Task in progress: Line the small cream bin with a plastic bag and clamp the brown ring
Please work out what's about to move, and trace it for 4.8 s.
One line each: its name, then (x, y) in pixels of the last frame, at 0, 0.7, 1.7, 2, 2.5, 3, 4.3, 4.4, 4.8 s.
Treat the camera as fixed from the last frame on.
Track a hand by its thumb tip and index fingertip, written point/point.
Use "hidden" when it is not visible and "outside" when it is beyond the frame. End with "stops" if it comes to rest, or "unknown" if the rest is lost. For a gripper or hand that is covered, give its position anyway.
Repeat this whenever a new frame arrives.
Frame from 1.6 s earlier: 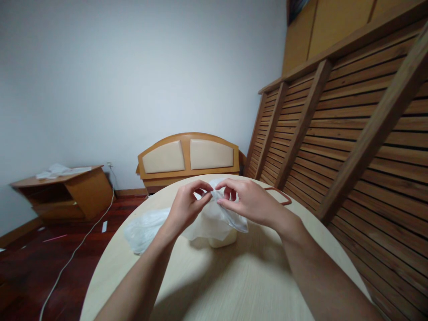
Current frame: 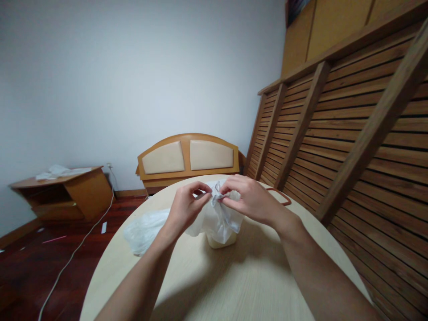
white plastic trash bag: (216, 218) (219, 215) (221, 215) (224, 205) (221, 216) (224, 207) (236, 210) (236, 210) (242, 216)
small cream bin: (221, 239) (221, 239) (221, 239) (221, 239) (221, 239) (221, 239) (220, 229) stops
left hand: (211, 194)/(212, 194) (220, 194)/(221, 191) (217, 192)/(222, 190) (211, 187)/(210, 186) (222, 196)/(222, 189) (215, 192)/(220, 187) (217, 210)/(216, 196) (218, 213)/(213, 190) (222, 222)/(212, 183)
right hand: (221, 198)/(220, 199) (228, 191)/(226, 190) (223, 190)/(222, 190) (236, 181)/(235, 182) (222, 191)/(212, 186) (233, 184)/(228, 183) (239, 203)/(232, 182) (238, 220)/(226, 190) (244, 208)/(236, 207)

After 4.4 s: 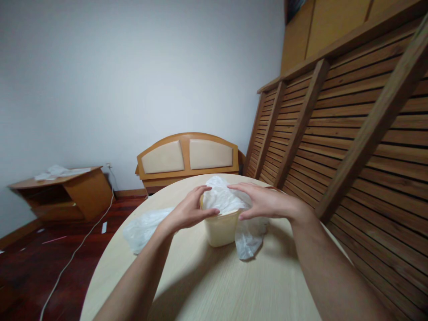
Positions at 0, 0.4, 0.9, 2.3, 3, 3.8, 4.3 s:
white plastic trash bag: (235, 205) (242, 214) (249, 225) (247, 228) (249, 227) (243, 198) (244, 188)
small cream bin: (221, 226) (221, 228) (223, 231) (219, 227) (216, 223) (211, 220) (205, 213)
left hand: (218, 211)/(213, 189) (222, 220)/(211, 182) (223, 225)/(219, 191) (227, 226)/(221, 185) (222, 219)/(214, 182) (218, 208)/(209, 181) (210, 202)/(196, 180)
right hand: (238, 218)/(226, 188) (244, 206)/(236, 205) (240, 204)/(225, 183) (237, 218)/(228, 179) (241, 204)/(229, 196) (256, 171)/(249, 170) (264, 165)/(254, 160)

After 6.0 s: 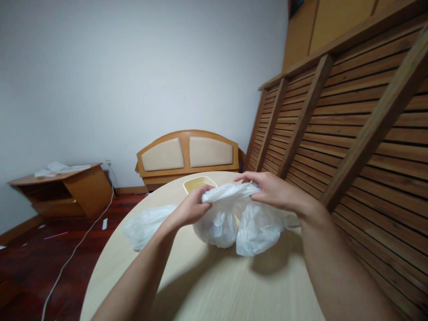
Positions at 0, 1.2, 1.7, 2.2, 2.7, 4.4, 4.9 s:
white plastic trash bag: (235, 217) (225, 250) (238, 234) (232, 240) (219, 243) (210, 233) (199, 243)
left hand: (208, 207)/(218, 197) (230, 224)/(224, 204) (217, 251)/(225, 211) (230, 252)/(224, 208) (205, 245)/(217, 211) (212, 215)/(219, 211) (211, 228)/(209, 228)
right hand: (254, 194)/(233, 182) (242, 227)/(238, 226) (265, 201)/(258, 202) (239, 217)/(232, 201) (234, 250)/(218, 226) (257, 190)/(252, 194) (258, 212)/(250, 202)

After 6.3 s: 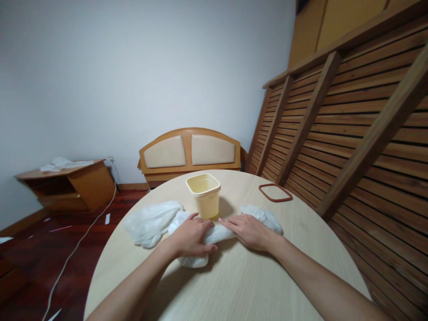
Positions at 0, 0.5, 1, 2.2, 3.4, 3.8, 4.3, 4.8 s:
white plastic trash bag: (204, 246) (188, 232) (188, 232) (194, 248) (201, 249) (203, 255) (204, 253) (207, 252)
left hand: (214, 249)/(213, 231) (214, 247)/(222, 237) (229, 244)/(224, 241) (215, 217)/(214, 222) (213, 228)/(219, 227) (216, 234)/(222, 235) (221, 236)/(224, 230) (221, 236)/(227, 218)
right hand: (232, 229)/(218, 221) (226, 248)/(225, 238) (229, 244)/(230, 242) (243, 225)/(230, 219) (227, 240)/(222, 235) (230, 241)/(214, 232) (228, 237)/(225, 229) (232, 221)/(228, 221)

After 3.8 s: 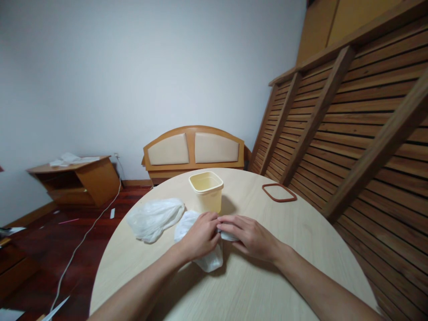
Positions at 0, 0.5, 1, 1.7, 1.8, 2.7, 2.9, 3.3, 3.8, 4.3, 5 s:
white plastic trash bag: (205, 251) (207, 249) (210, 248) (211, 249) (211, 249) (212, 249) (212, 251) (213, 251) (215, 252) (217, 252) (219, 251)
left hand: (219, 231)/(225, 232) (224, 233)/(228, 228) (224, 233)/(231, 215) (223, 230)/(228, 207) (224, 229)/(227, 207) (225, 228)/(227, 206) (228, 228)/(228, 204) (225, 223)/(229, 221) (229, 230)/(226, 223) (231, 227)/(229, 223) (223, 227)/(227, 223)
right hand: (233, 239)/(218, 229) (231, 235)/(228, 226) (235, 219)/(232, 219) (235, 227)/(235, 220) (236, 227)/(235, 225) (233, 229)/(228, 219) (233, 230)/(230, 224) (234, 227)/(230, 224) (231, 222)/(231, 225) (228, 220)/(228, 220) (230, 224)/(228, 217)

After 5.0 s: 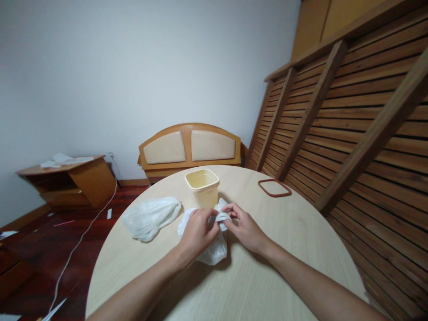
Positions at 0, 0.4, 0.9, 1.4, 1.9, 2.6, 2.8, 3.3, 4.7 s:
left hand: (216, 223)/(220, 219) (217, 223)/(223, 215) (219, 222)/(218, 221) (215, 223)/(221, 221) (219, 220)/(222, 216) (227, 219)/(226, 209) (225, 218)/(227, 211) (214, 218)/(219, 220) (216, 218)/(218, 219)
right hand: (223, 220)/(220, 214) (224, 218)/(220, 218) (225, 221)/(220, 219) (223, 226)/(220, 224) (226, 219)/(221, 214) (228, 216)/(221, 216) (228, 216)/(221, 218) (222, 224)/(219, 221) (226, 219)/(223, 211)

